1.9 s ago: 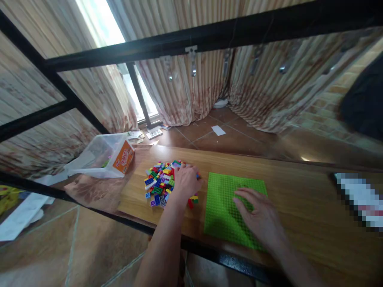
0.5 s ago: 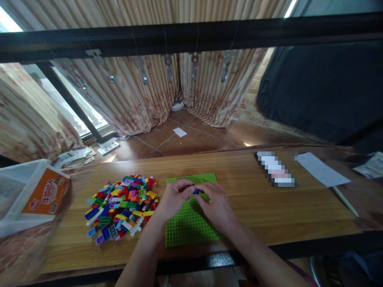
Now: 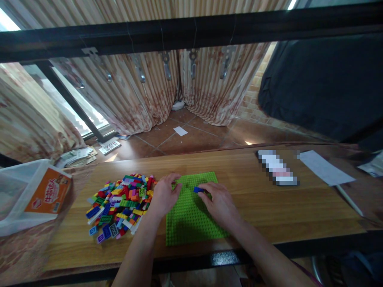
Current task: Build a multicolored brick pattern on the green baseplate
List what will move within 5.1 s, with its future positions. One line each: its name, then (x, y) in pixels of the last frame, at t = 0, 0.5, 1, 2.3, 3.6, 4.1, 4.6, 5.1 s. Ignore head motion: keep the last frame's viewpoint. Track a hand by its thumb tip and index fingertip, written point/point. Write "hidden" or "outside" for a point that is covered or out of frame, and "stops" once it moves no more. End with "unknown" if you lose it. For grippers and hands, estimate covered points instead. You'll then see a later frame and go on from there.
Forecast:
left hand: (180, 184)/(183, 179) (184, 194)/(187, 181) (187, 193)/(193, 184) (185, 193)/(194, 186) (180, 186)/(184, 182) (188, 189)/(186, 182) (190, 190)/(189, 187) (191, 190)/(192, 192)

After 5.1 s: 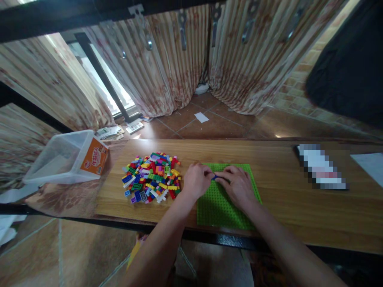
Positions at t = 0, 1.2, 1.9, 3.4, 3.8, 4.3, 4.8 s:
left hand: (212, 175)/(213, 177) (216, 178)/(216, 176) (217, 179)/(218, 176) (158, 175)/(164, 173) (172, 179)/(178, 174) (178, 173)/(181, 176) (214, 177)/(215, 179)
right hand: (217, 178)/(214, 175) (225, 172)/(221, 171) (224, 177)/(221, 176) (223, 179)/(221, 176) (223, 178)/(222, 177) (221, 177)/(220, 174) (213, 180)/(212, 175)

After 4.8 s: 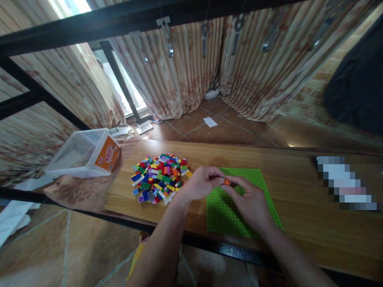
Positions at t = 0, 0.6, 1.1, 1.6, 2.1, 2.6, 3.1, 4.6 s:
small orange brick: (227, 182) (227, 183) (230, 182) (236, 183) (238, 182) (246, 181) (233, 181) (232, 183)
left hand: (224, 182)/(225, 185) (195, 180)/(198, 183) (226, 186)/(223, 185) (238, 179)/(236, 188) (235, 182)/(236, 188) (192, 173)/(192, 176) (186, 178)/(190, 177) (224, 193)/(230, 184)
right hand: (223, 186)/(221, 180) (226, 186)/(225, 180) (228, 186)/(231, 180) (232, 187)/(234, 181) (236, 186)/(235, 182) (241, 183)/(242, 180) (229, 183)/(228, 180) (233, 181)/(229, 182)

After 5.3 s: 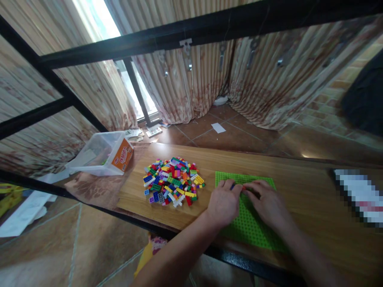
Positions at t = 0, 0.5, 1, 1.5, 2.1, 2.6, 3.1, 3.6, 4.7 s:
left hand: (239, 197)/(242, 188) (223, 182)/(230, 178) (235, 188)/(237, 187) (232, 188)/(234, 187) (232, 189)/(234, 187) (235, 189)/(236, 188) (232, 188)/(237, 182) (228, 190)/(237, 180) (219, 181)/(229, 175)

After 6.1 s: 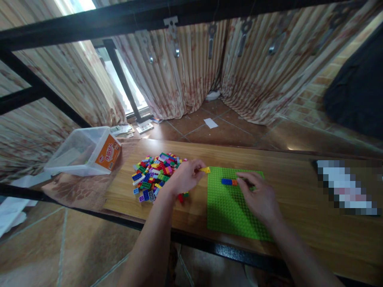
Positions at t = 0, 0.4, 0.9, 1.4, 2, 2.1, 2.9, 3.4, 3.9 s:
yellow brick: (205, 170) (228, 180) (250, 181) (246, 183) (244, 183) (243, 182) stops
left hand: (203, 173)/(205, 174) (224, 184)/(230, 183) (224, 183)/(230, 174) (226, 185)/(232, 181) (227, 186)/(232, 183) (227, 186)/(232, 183) (233, 192)/(239, 185) stops
right hand: (238, 179)/(235, 177) (232, 185)/(230, 180) (252, 184)/(248, 179) (248, 185)/(244, 182) (246, 184)/(242, 182) (244, 184)/(240, 182) (243, 184)/(239, 182) (243, 182)/(241, 182) (243, 180)/(241, 182)

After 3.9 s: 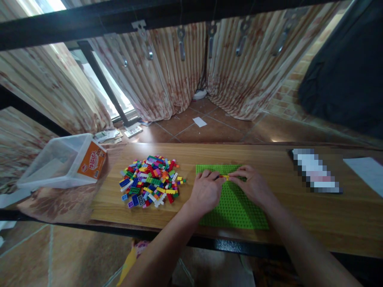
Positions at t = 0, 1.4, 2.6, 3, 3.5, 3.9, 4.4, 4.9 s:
left hand: (221, 186)/(226, 182) (223, 187)/(225, 177) (219, 185)/(223, 169) (208, 182)/(215, 166) (212, 178)/(219, 170) (211, 180)/(218, 172) (213, 181)/(217, 177) (213, 181)/(218, 179)
right hand: (229, 175)/(228, 177) (237, 178)/(229, 178) (238, 178)/(230, 175) (232, 180)/(226, 169) (229, 179)/(222, 172) (229, 179)/(222, 173) (228, 180)/(222, 175) (228, 180)/(221, 177)

